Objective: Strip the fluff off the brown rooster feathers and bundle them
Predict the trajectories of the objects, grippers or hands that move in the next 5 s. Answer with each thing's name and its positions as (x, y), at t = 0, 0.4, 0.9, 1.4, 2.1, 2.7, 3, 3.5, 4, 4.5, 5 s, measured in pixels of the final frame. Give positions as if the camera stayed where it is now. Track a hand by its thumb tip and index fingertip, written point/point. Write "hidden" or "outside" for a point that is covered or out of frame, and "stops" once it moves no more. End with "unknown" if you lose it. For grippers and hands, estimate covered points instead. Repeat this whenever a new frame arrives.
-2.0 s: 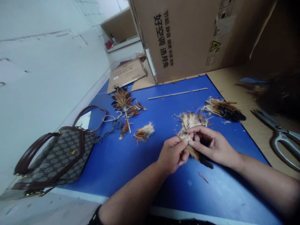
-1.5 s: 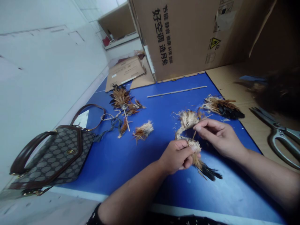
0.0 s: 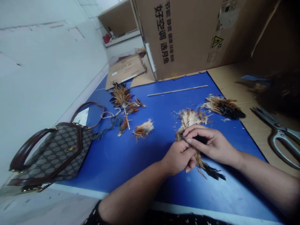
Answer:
black-tipped brown feather bunch: (199, 160) (193, 146) (193, 146) (198, 155) (190, 142) (196, 149) (190, 147) (166, 123) (156, 115) (141, 104) (144, 108)
left hand: (201, 146)/(194, 158) (191, 137)/(192, 143) (191, 136)/(194, 146) (197, 142)/(195, 150) (187, 135)/(193, 137) (191, 139)/(202, 142) (187, 136)/(191, 141) (158, 116)/(158, 122) (147, 109)/(149, 115) (145, 107)/(148, 105) (148, 112)/(150, 110)
right hand: (189, 141)/(187, 142) (200, 124)/(199, 125) (191, 136)/(190, 136) (194, 142)/(185, 136) (188, 140)/(180, 134) (188, 144)/(193, 152) (185, 142)/(187, 152) (203, 120)/(203, 130) unknown

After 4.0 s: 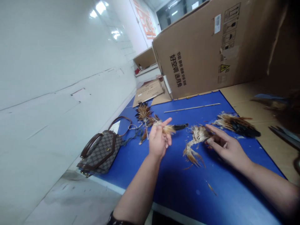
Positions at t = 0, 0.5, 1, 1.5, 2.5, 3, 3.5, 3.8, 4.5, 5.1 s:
black-tipped brown feather bunch: (169, 129) (158, 120) (160, 123) (160, 126) stops
left hand: (161, 123)/(163, 128) (161, 122)/(163, 120) (163, 126)/(165, 124) (161, 123)/(163, 117) (178, 142)/(181, 140) outside (215, 139)/(208, 124) unknown

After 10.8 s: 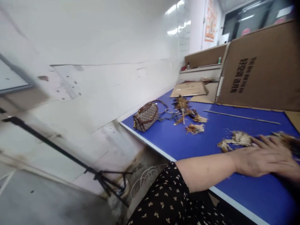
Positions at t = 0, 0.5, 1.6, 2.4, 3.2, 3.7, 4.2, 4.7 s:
small tuft of brown feathers: (225, 146) (225, 146) (228, 150) (222, 146) (232, 149) (235, 150) (235, 149) (232, 149)

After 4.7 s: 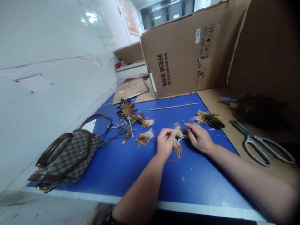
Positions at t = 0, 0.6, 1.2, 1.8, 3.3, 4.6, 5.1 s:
fluffy cream and brown feather clump: (180, 132) (183, 139) (193, 128) (190, 143) (190, 147) (190, 145) (196, 133)
small tuft of brown feathers: (177, 146) (179, 146) (180, 140) (185, 144) (185, 148) (183, 145) (177, 138)
left hand: (176, 132)/(175, 133) (180, 133)/(176, 132) (177, 131)/(175, 132) (186, 137)/(183, 136) (188, 138)/(185, 139) (187, 137)/(184, 138) (181, 132)/(178, 134)
right hand: (189, 132)/(184, 126) (186, 135)/(183, 134) (196, 125)/(195, 125) (186, 137)/(185, 137) (186, 137)/(186, 138) (187, 138)/(183, 135) (182, 144)/(184, 147)

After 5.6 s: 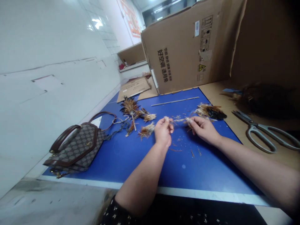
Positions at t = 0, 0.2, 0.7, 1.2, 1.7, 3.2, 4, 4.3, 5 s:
fluffy cream and brown feather clump: (192, 124) (190, 121) (199, 119) stops
small tuft of brown feathers: (169, 122) (168, 122) (176, 123) (175, 122) (180, 126) (183, 126) stops
left hand: (169, 115)/(168, 120) (169, 115)/(168, 120) (178, 120)/(175, 122) (178, 120)/(174, 123) (183, 122)/(179, 124) (187, 125)/(183, 126) (184, 122)/(180, 125) (184, 122)/(180, 126) (187, 123)/(186, 126)
right hand: (188, 121)/(191, 128) (191, 117)/(194, 125) (185, 128)/(183, 130) (186, 127)/(186, 131) (188, 120)/(190, 126) (186, 123)/(191, 132) (185, 124)/(189, 129) (187, 121)/(190, 126) (186, 125)/(188, 129)

